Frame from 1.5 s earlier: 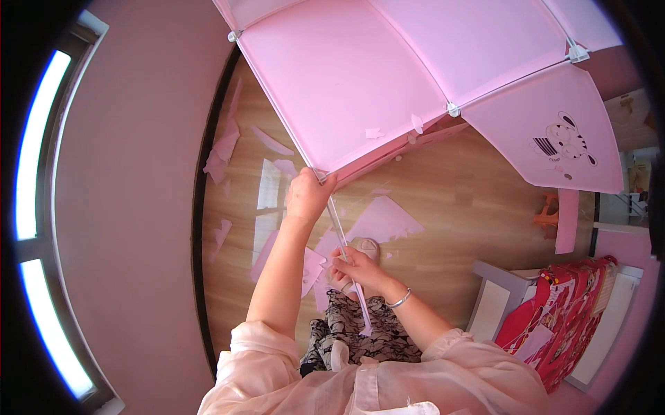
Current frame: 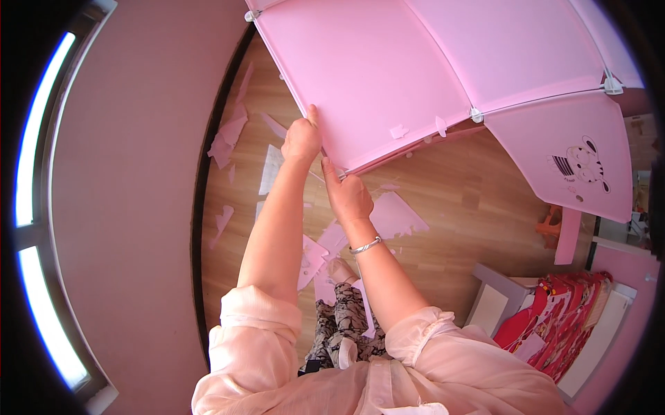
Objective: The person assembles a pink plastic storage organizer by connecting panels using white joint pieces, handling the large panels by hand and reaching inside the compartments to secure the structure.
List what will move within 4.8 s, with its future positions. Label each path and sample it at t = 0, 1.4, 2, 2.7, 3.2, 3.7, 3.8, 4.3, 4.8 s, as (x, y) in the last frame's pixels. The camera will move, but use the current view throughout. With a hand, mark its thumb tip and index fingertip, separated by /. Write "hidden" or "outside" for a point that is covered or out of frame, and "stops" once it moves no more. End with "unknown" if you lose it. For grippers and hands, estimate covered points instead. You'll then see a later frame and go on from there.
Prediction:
pink door panel with cartoon zebra: (569, 158) (569, 158) (569, 158) (565, 151) (552, 160) (552, 177) (544, 180) (531, 169) (531, 169)
left hand: (312, 103)/(310, 128) (314, 110)/(318, 129) (319, 132)/(316, 144) (457, 144)/(441, 141) (598, 66)/(573, 50) (607, 58)/(588, 56) (606, 60)/(589, 61) (595, 51)/(584, 58) (583, 48)/(567, 64)
right hand: (324, 160)/(338, 189) (338, 164)/(352, 179) (373, 190)/(380, 193) (605, 205)/(606, 202) (611, 195)/(612, 187) (605, 139)/(597, 132) (599, 139)/(591, 135) (632, 107)/(624, 99) unknown

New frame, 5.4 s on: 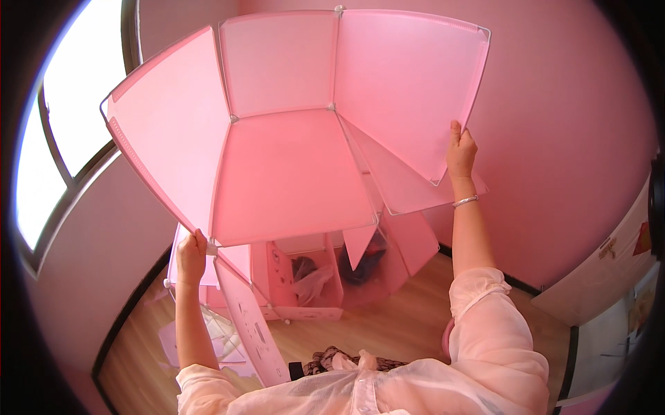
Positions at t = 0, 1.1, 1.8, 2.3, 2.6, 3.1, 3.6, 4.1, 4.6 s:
plain pink panel: (407, 88) (364, 89) (404, 79) (428, 58) (461, 59) (483, 57) (525, 161) (586, 334) (520, 391)
left hand: (199, 231)/(199, 244) (339, 222)/(330, 206) (365, 214)/(358, 196) (370, 215)/(362, 194) (366, 206)/(357, 191) (371, 222)/(364, 205) (374, 217)/(372, 204) (486, 313)/(484, 312) (467, 385)/(463, 385)
right hand: (454, 122)/(452, 135) (348, 174)/(357, 174) (415, 71)/(420, 88) outside/(461, 5) (516, 12)/(508, 16) (539, 12)/(530, 21) (609, 136)/(599, 139) unknown

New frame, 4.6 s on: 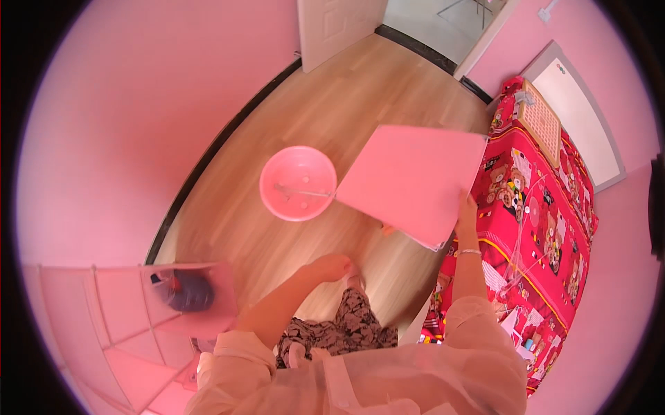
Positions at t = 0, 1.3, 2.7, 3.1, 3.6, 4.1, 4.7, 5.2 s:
plain pink panel: (410, 182) (369, 197) (369, 197) (369, 197) (369, 197) (369, 197) (369, 197) hidden
plain pink panel: (77, 371) (77, 371) hidden hidden hidden (94, 168) (350, 139) (363, 191)
left hand: (349, 269)/(347, 269) (162, 269)/(154, 257) outside outside unknown
right hand: (462, 190)/(456, 187) (289, 181)/(290, 181) (57, 248)/(68, 258) (50, 229)/(60, 236) (52, 165)/(62, 160) (184, 57)/(200, 64) (401, 168)/(394, 178) (415, 180)/(416, 190)

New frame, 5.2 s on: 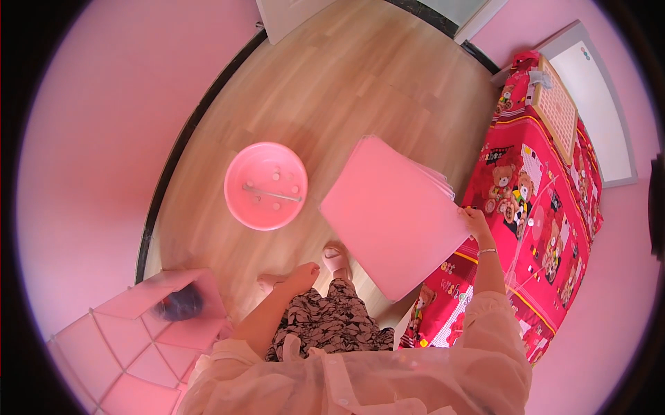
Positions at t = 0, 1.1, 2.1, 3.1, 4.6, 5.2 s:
plain pink panel: (395, 213) (277, 327) stops
left hand: (319, 270)/(318, 267) (169, 362)/(168, 361) outside unknown
right hand: (459, 208)/(458, 217) (223, 204)/(230, 202) unknown

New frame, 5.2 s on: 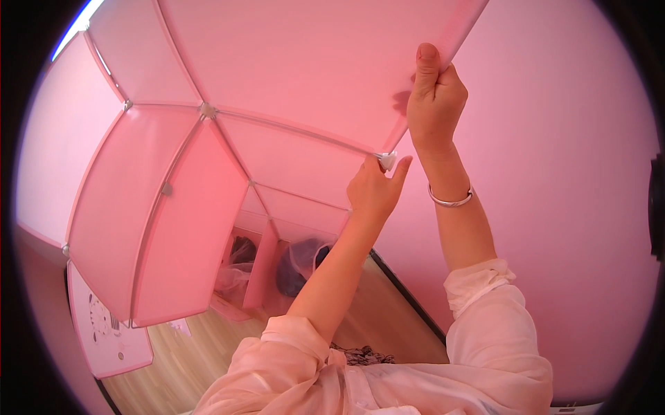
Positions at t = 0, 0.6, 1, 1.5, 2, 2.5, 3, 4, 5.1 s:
plain pink panel: (312, 57) (318, 61) (313, 66) (346, 30) outside outside (467, 108) outside outside
white joint connector: (387, 161) (392, 157) (396, 177) (401, 199) (326, 237) (293, 229) hidden hidden hidden
left hand: (407, 164)/(383, 168) (395, 153)/(382, 168) (410, 175)/(397, 187) (379, 187)/(392, 185) (305, 208)/(314, 212) (273, 191)/(280, 182) (289, 190)/(290, 183) outside outside
right hand: (426, 45)/(418, 84) (418, 52)/(415, 85) (418, 24)/(411, 53) outside unknown

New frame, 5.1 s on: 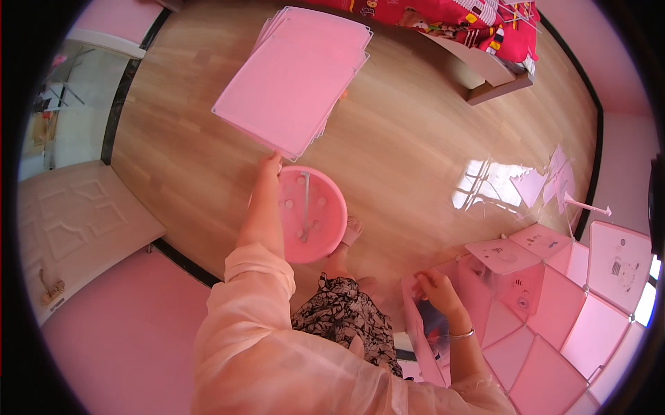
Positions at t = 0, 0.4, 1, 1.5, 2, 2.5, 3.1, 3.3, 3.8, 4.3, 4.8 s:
plain pink panel: (291, 83) (336, 87) (336, 87) (336, 87) hidden hidden hidden hidden hidden hidden hidden
pink panel with small clips: (545, 384) (545, 384) (545, 384) (545, 384) (559, 370) (558, 383) (554, 385) (556, 381) (588, 382) (613, 350) (613, 350)
plain pink panel: (600, 370) (600, 370) (600, 370) (600, 370) (600, 370) (600, 370) (600, 370) (600, 370) (600, 370) (605, 359) (605, 357)
left hand: (280, 147)/(281, 161) (270, 213)/(271, 219) (448, 238)/(443, 236) (583, 344)/(591, 332) (586, 354)/(591, 352) (583, 337)/(581, 342) (562, 367)/(561, 370) (557, 369)/(556, 371) (559, 367)/(558, 370) (594, 346)/(593, 348) unknown
right hand: (420, 278)/(416, 277) (407, 286)/(405, 281) (477, 386)/(473, 381) outside (565, 383)/(564, 379) (591, 363)/(588, 385) (589, 359)/(590, 373) (585, 363)/(587, 378) (595, 361)/(594, 378) (595, 369)/(597, 372) (603, 354)/(606, 358)

